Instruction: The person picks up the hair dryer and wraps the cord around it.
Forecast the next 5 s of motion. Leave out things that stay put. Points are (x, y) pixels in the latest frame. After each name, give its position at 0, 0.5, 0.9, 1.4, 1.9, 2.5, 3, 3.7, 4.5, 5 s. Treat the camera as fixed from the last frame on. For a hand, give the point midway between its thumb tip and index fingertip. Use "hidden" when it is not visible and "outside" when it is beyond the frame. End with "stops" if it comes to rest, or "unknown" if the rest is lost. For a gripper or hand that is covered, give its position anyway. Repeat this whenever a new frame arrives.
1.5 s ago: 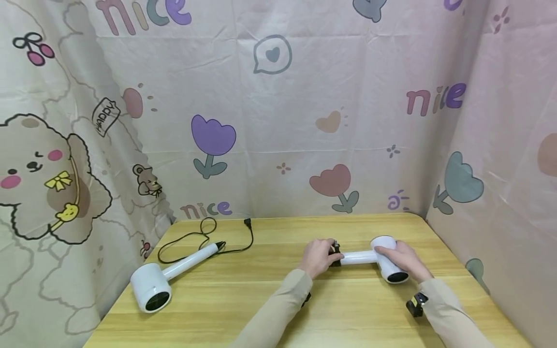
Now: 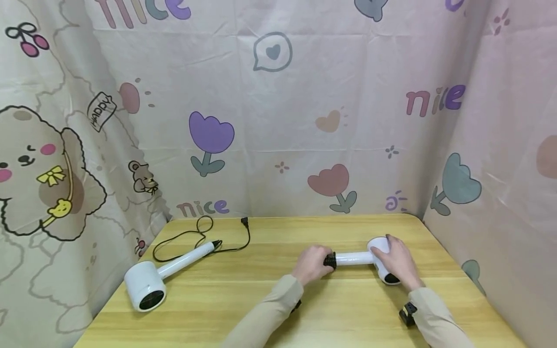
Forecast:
white hair dryer with black cord: (165, 271) (165, 271) (165, 271) (165, 271) (165, 271) (165, 271) (166, 270) (186, 253) (248, 231) (253, 232)
left hand: (329, 267) (318, 268) (291, 267) (249, 269) (190, 258) (148, 271) (139, 275) (160, 258) (227, 235) (229, 235)
right hand: (378, 243) (362, 243) (346, 249) (343, 252) (346, 252) (345, 252) (343, 254) (337, 256) (296, 243) (300, 228)

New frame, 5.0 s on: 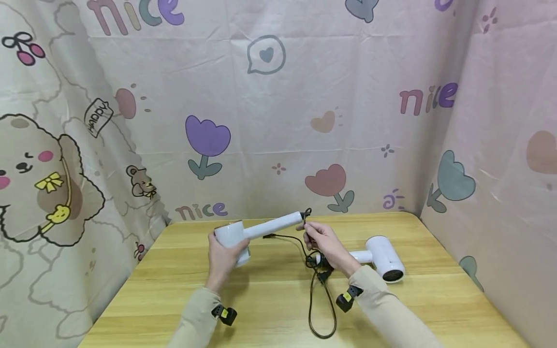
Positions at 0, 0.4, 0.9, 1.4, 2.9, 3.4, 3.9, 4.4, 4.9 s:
white hair dryer with black cord: (250, 233) (255, 234) (256, 234) (254, 238) (235, 238) (225, 224) (244, 218) (248, 215) (251, 216)
left hand: (226, 236) (234, 235) (234, 233) (231, 236) (209, 227) (200, 220) (219, 217) (225, 218) (229, 218)
right hand: (297, 228) (298, 227) (301, 229) (290, 231) (266, 249) (264, 224) (282, 203) (291, 204) (293, 209)

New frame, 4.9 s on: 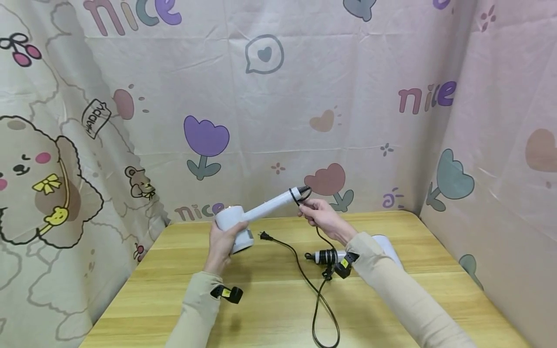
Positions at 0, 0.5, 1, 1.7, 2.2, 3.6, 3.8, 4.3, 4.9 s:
white hair dryer with black cord: (250, 217) (253, 228) (256, 232) (258, 228) (256, 221) (266, 233) stops
left hand: (228, 219) (233, 227) (232, 226) (235, 225) (235, 221) (245, 229) stops
right hand: (292, 209) (298, 220) (298, 219) (297, 220) (300, 211) (314, 206) (312, 207) (307, 210) (304, 214)

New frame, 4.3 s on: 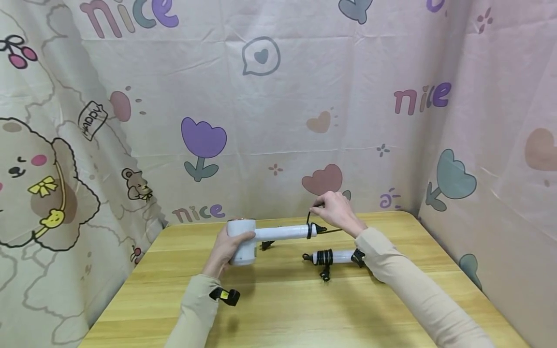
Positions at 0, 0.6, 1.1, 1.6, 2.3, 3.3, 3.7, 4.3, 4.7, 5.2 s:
white hair dryer with black cord: (260, 235) (261, 233) (258, 227) (255, 224) (257, 226) (266, 231) (267, 231) (266, 232) (263, 228) (260, 220)
right hand: (304, 210) (301, 214) (300, 215) (303, 220) (308, 229) (319, 210) (322, 203) (310, 200) (309, 206) (306, 207)

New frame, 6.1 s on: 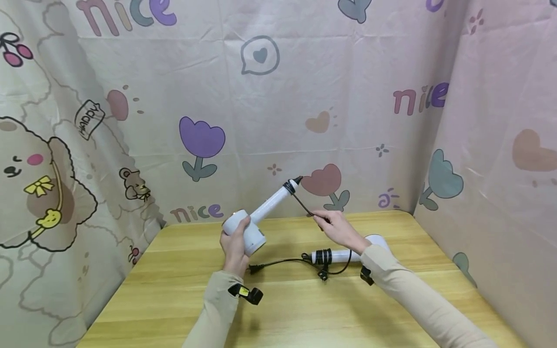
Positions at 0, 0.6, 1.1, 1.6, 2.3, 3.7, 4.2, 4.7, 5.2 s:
white hair dryer with black cord: (257, 217) (258, 217) (269, 228) (269, 237) (266, 233) (259, 221) (262, 222) (269, 228) (269, 238)
left hand: (235, 219) (239, 222) (252, 231) (250, 236) (245, 227) (237, 222) (243, 225) (251, 229) (251, 237)
right hand: (306, 216) (310, 222) (316, 213) (314, 205) (305, 209) (304, 223) (306, 224) (310, 220) (313, 209)

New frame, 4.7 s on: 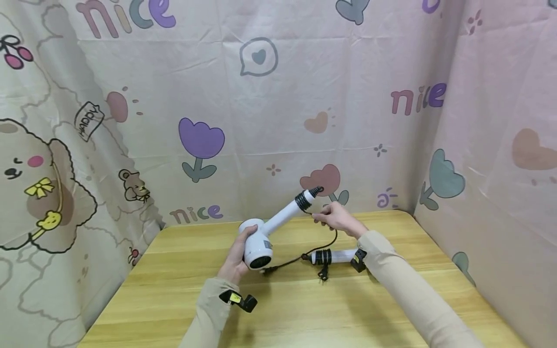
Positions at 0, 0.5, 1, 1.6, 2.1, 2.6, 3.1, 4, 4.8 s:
white hair dryer with black cord: (269, 228) (268, 238) (268, 239) (266, 233) (262, 226) (261, 223) (265, 227) (272, 227) (277, 241)
left hand: (251, 229) (251, 238) (250, 234) (245, 229) (240, 226) (239, 225) (245, 230) (254, 230) (258, 238)
right hand: (309, 220) (312, 209) (306, 211) (305, 218) (300, 217) (302, 225) (305, 222) (320, 216) (315, 203)

